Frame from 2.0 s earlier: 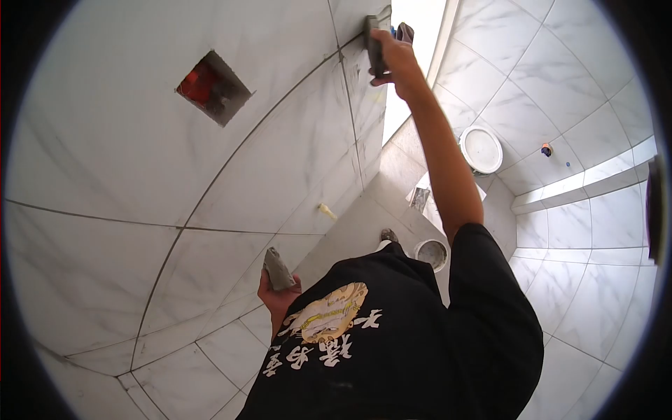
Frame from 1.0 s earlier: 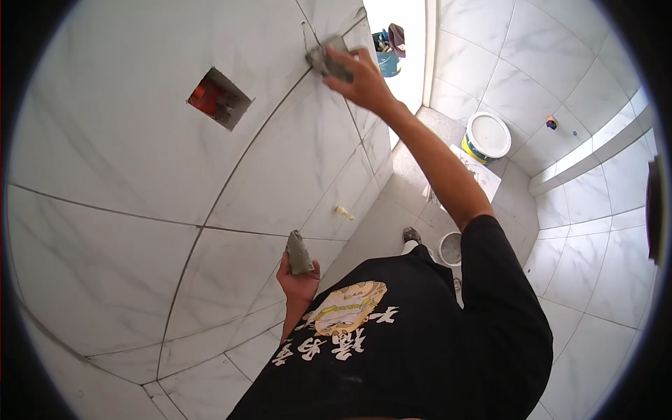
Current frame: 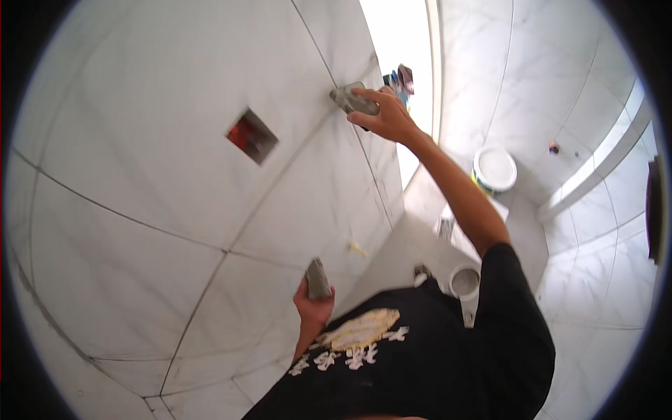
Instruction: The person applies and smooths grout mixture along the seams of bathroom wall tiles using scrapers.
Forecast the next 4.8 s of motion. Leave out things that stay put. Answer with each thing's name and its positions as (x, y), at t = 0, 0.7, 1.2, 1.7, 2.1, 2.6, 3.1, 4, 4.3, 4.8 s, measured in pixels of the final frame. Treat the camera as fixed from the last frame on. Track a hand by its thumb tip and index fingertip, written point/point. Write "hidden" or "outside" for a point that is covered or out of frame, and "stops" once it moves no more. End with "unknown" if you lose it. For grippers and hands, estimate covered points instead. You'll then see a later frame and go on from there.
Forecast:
grout-covered rectangular scraper: (354, 100) (314, 28) outside outside (313, 8) (308, 5) outside outside outside outside
flat scraper loaded with gray grout: (317, 279) (313, 279) (321, 269) (330, 262) (337, 259) (347, 246) (353, 240) (354, 243) (356, 245) (356, 255)
left hand: (302, 279)/(309, 271) (299, 279)/(308, 271) (304, 269)/(315, 261) (315, 262)/(322, 252) (322, 257)/(330, 249) (332, 248)/(340, 238) (337, 244)/(344, 231) (339, 247)/(346, 234) (341, 247)/(348, 233) (338, 257)/(346, 243)
right hand: (352, 117)/(357, 87) (319, 55)/(315, 20) (326, 8)/outside outside (330, 23)/(305, 1) outside outside outside outside outside

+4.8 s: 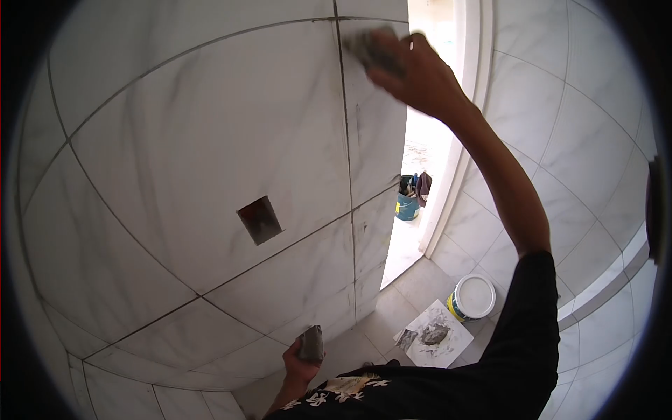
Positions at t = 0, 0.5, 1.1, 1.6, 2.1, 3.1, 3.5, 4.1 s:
grout-covered rectangular scraper: (373, 50) (383, 30) (370, 44) (380, 24) (395, 60) (415, 65) (405, 27) (357, 14)
flat scraper loaded with gray grout: (311, 344) (296, 351) (288, 353) (317, 328) (322, 321) (315, 330) (329, 319) (317, 337)
left hand: (294, 340)/(306, 331) (279, 348)/(294, 339) (271, 350)/(284, 340) (299, 324)/(314, 315) (306, 317)/(321, 308) (301, 326)/(315, 317) (314, 317)/(327, 307) (300, 332)/(313, 324)
right hand: (374, 76)/(376, 38) (366, 27)/(373, 24) (370, 56)/(388, 21) (406, 45)/(379, 21) (395, 64)/(402, 43) (424, 78)/(420, 49) (423, 46)/(402, 23) (350, 25)/outside

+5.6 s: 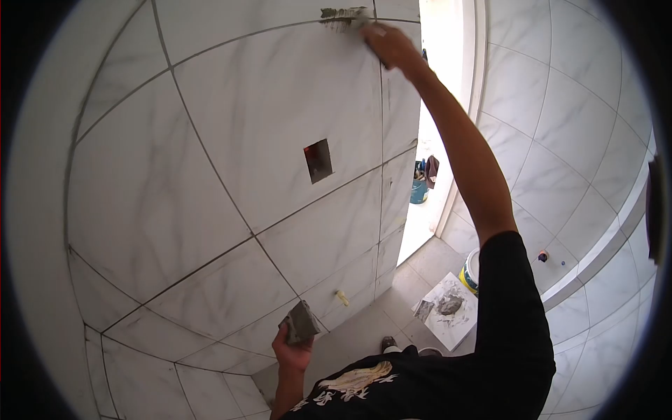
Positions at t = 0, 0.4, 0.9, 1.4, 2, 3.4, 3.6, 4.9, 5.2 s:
grout-covered rectangular scraper: (371, 35) (333, 104) (303, 301) (310, 91) (283, 22) (244, 44) (157, 97) (176, 48) (163, 43)
flat scraper loaded with gray grout: (300, 323) (296, 307) (279, 319) (298, 306) (234, 339) (217, 357) (215, 345) (241, 341) (232, 348)
left hand: (283, 324)/(292, 314) (276, 309)/(284, 301) (261, 316)/(271, 310) (275, 311)/(287, 301) (217, 339)/(226, 333) (201, 357)/(208, 350) (198, 346)/(207, 339) (223, 344)/(233, 336) (213, 350)/(223, 342)
right hand: (362, 33)/(367, 36) (330, 103)/(319, 97) (326, 311)/(294, 302) (310, 89)/(309, 71) (262, 45)/(292, 19) (230, 33)/(251, 26) (176, 93)/(190, 63) (186, 68)/(169, 31) (183, 51)/(164, 40)

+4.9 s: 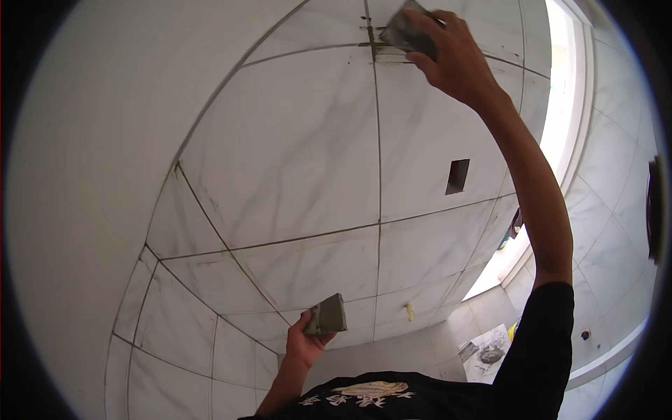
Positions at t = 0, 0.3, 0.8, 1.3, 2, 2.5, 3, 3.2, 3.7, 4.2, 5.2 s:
grout-covered rectangular scraper: (408, 29) (383, 17) (378, 44) outside outside outside (386, 78) (362, 252) hidden hidden hidden
flat scraper loaded with gray grout: (327, 316) (313, 320) (313, 315) (325, 310) (305, 320) (312, 309) (333, 296) (347, 283) (316, 271) (285, 294) (289, 302)
left hand: (307, 314)/(320, 309) (292, 317)/(305, 312) (294, 311)/(308, 306) (306, 307)/(319, 302) (286, 317)/(299, 312) (291, 305)/(305, 299) (313, 294)/(328, 288) (327, 273)/(343, 267) (295, 274)/(308, 265) (267, 297)/(277, 291) unknown
right hand: (411, 51)/(407, 12) (402, 34)/(384, 15) (387, 65)/(378, 40) (397, 4)/outside outside outside (391, 99)/(387, 77) (379, 275)/(355, 246) outside outside unknown

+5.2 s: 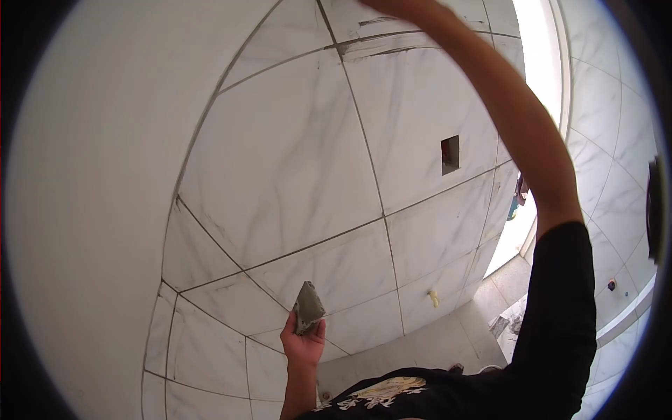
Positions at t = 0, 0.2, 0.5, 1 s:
grout-covered rectangular scraper: hidden hidden (352, 21) (350, 59)

